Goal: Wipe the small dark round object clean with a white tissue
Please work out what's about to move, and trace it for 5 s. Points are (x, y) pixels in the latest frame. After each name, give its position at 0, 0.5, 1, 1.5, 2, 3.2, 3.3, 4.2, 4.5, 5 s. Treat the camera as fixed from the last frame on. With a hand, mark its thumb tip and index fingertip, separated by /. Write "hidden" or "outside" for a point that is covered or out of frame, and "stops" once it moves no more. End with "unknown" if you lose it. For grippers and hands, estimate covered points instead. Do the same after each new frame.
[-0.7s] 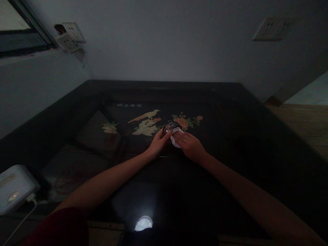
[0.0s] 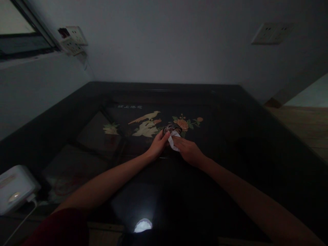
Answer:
white tissue: (174, 140) (177, 133) (176, 136) (177, 135) (178, 132) (174, 138) (174, 140) (175, 136) (175, 138) (175, 140)
left hand: (170, 132)/(172, 130) (170, 131)/(171, 129) (178, 145)/(174, 129) (175, 139)/(174, 128) (172, 134)/(172, 128) (170, 131)/(170, 122) (171, 132)/(170, 122) (170, 132)/(171, 123) (170, 132)/(170, 122) (172, 135)/(172, 126)
right hand: (178, 146)/(169, 141) (182, 142)/(172, 135) (182, 145)/(172, 137) (182, 145)/(171, 137) (182, 141)/(172, 134) (179, 145)/(170, 139) (177, 147)/(169, 141) (180, 142)/(172, 136) (177, 146)/(170, 139) (181, 145)/(171, 135)

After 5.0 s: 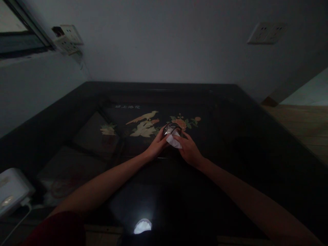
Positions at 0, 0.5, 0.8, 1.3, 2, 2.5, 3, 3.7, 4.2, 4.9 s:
left hand: (170, 135)/(170, 126) (168, 132)/(170, 127) (168, 132)/(169, 126) (166, 131)/(168, 126) (167, 130)/(169, 126) (169, 134)/(170, 126) (168, 132)/(169, 126) stops
right hand: (179, 145)/(169, 135) (178, 142)/(169, 137) (177, 144)/(166, 137) (175, 147)/(166, 140) (178, 142)/(168, 135) (174, 147)/(169, 141) (176, 144)/(169, 137) (175, 147)/(168, 139) (177, 144)/(168, 136) (171, 150)/(165, 139)

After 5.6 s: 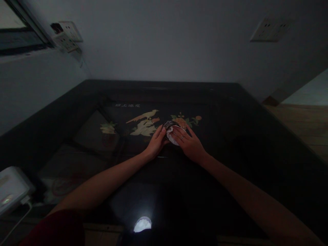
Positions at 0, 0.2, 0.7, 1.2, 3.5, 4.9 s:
right hand: (179, 141)/(169, 134) (178, 141)/(169, 134) (176, 145)/(167, 139) (179, 142)/(170, 136) (174, 145)/(169, 141) (174, 146)/(170, 142)

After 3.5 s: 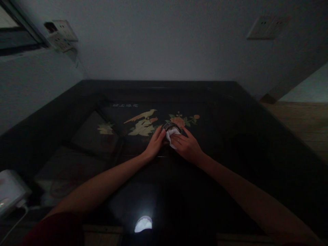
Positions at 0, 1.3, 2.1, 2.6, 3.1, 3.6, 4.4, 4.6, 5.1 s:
right hand: (172, 144)/(167, 140) (172, 145)/(168, 142) (169, 144)/(167, 133) (171, 143)/(167, 137) (165, 151)/(164, 140) (172, 142)/(168, 133) (168, 149)/(165, 139) (165, 151)/(164, 138) (167, 150)/(165, 139)

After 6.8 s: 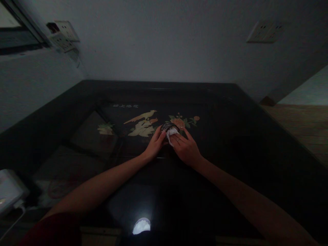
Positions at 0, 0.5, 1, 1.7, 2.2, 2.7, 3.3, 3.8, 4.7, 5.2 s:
right hand: (172, 144)/(166, 138) (172, 144)/(167, 140) (171, 145)/(167, 142) (172, 144)/(167, 139) (171, 146)/(167, 143) (168, 147)/(166, 140) (173, 142)/(168, 140) (167, 152)/(165, 143) (171, 144)/(168, 143) (164, 151)/(165, 138)

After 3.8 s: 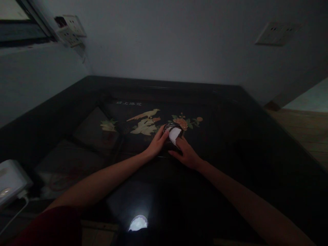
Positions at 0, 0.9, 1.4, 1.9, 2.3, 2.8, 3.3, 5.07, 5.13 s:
right hand: (169, 151)/(168, 143) (173, 144)/(170, 142) (166, 150)/(167, 138) (172, 144)/(171, 137) (172, 145)/(171, 145) (172, 145)/(171, 146) (173, 143)/(171, 137) (170, 151)/(168, 143) (170, 150)/(168, 144)

